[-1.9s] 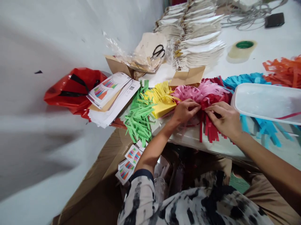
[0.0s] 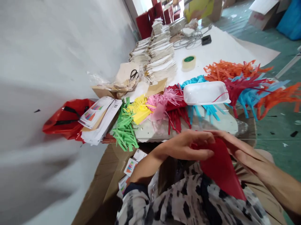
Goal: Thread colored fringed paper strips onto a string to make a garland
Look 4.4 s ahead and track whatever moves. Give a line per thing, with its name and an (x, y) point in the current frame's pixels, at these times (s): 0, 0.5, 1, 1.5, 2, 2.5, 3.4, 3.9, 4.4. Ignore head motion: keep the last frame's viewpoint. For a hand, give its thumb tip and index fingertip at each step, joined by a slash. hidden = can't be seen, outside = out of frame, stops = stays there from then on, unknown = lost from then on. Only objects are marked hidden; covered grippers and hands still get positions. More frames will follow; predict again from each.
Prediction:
red fringed paper sheet: (220, 162) (226, 154) (216, 128) (215, 132) (212, 129) (211, 128) (209, 128) (212, 129) (212, 128)
left hand: (217, 155)/(210, 151) (204, 161)/(203, 158) (213, 144)/(208, 123) (210, 144)/(213, 136) (202, 128)/(197, 133) (203, 125)/(195, 127) (198, 123)/(201, 125) (213, 148)/(213, 135) (207, 136)/(205, 135)
right hand: (233, 152)/(210, 134) (231, 142)/(233, 140) (221, 124)/(225, 118) (232, 143)/(220, 134) (225, 128)/(228, 129) (223, 128)/(229, 131) (227, 142)/(217, 129) unknown

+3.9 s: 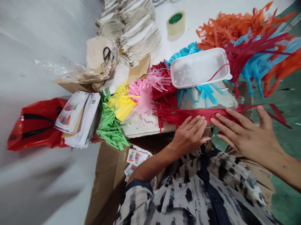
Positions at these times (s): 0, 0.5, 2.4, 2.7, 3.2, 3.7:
red fringed paper sheet: (208, 116) (208, 116) (208, 118) (214, 118) stops
left hand: (209, 138)/(209, 124) (202, 126)/(200, 124) (174, 118)/(179, 122) (208, 125)/(212, 123) (212, 122)/(209, 120) (203, 118)/(198, 118)

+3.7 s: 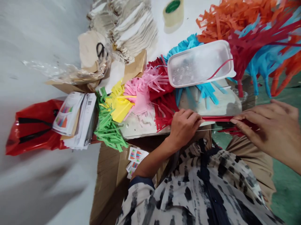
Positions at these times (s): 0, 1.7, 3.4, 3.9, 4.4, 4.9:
red fringed paper sheet: (215, 119) (220, 119) (212, 128) (225, 141) (213, 147) (197, 143)
left hand: (203, 120)/(198, 120) (216, 122)/(214, 121) (207, 135)/(212, 133) (227, 148)/(223, 145) (226, 138)/(215, 133) (212, 131)/(204, 130)
right hand: (235, 122)/(238, 119) (230, 125)/(225, 118) (228, 132)/(213, 127) (244, 138)/(238, 137) (220, 122)/(222, 124) (203, 121)/(207, 125)

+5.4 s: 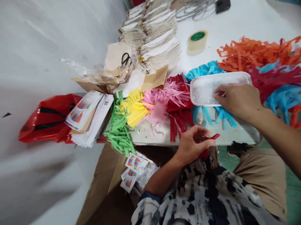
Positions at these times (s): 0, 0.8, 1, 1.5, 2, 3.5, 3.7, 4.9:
red fringed paper sheet: (206, 144) (210, 148) (211, 151) (217, 155) (216, 153) hidden (288, 62) hidden
pink fringed paper sheet: (159, 106) (159, 106) (159, 106) (159, 106) (159, 106) (159, 106) (159, 106) (159, 115)
white plastic container: (219, 89) (219, 89) (219, 89) (219, 89) (219, 89) (221, 89) (220, 89) (200, 85)
left hand: (219, 143)/(211, 134) (222, 150)/(219, 146) (225, 155)/(223, 152) (230, 163)/(229, 160) (235, 168)/(227, 155) (216, 109)/(219, 106) (211, 104)/(211, 106) (150, 125)/(146, 116)
right hand: (216, 95)/(217, 93) (225, 148)/(223, 144) (229, 155)/(226, 150) (235, 164)/(231, 161) (242, 162)/(239, 159) unknown

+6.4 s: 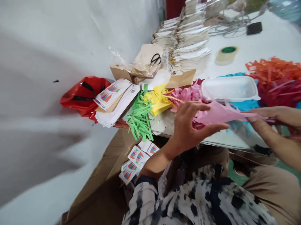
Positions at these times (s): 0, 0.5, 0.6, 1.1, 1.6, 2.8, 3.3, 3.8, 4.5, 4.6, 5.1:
pink fringed paper sheet: hidden (262, 169) (255, 177) (240, 136) (247, 141) (239, 140) (245, 140) (252, 138) (243, 140) (246, 141) (244, 146)
left hand: (227, 123)/(209, 110) outside/(262, 161) (291, 187)/(260, 164) (224, 133)/(219, 123) (242, 152)/(250, 142) (229, 133)/(225, 133) (240, 140)/(253, 140) (244, 143)/(259, 146) (216, 130)/(224, 130) (250, 157)/(257, 149) (238, 158)/(246, 152)

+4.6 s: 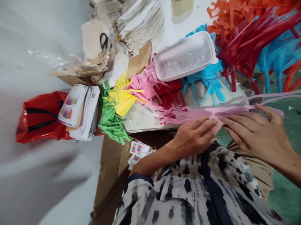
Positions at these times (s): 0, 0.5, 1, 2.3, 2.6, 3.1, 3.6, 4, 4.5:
left hand: (210, 137)/(217, 126) (205, 136)/(212, 128) (201, 118)/(196, 119) (208, 117)/(211, 117) (184, 114)/(186, 115) (208, 134)/(214, 126) (204, 121)/(199, 121) (202, 117)/(194, 119) (200, 117)/(192, 117)
right hand: (227, 128)/(220, 117) (231, 128)/(220, 122) (232, 118)/(234, 117) (235, 134)/(228, 118) (227, 130)/(221, 119) (232, 131)/(223, 123) (235, 123)/(238, 120) (230, 117)/(239, 122) (230, 129)/(220, 121)

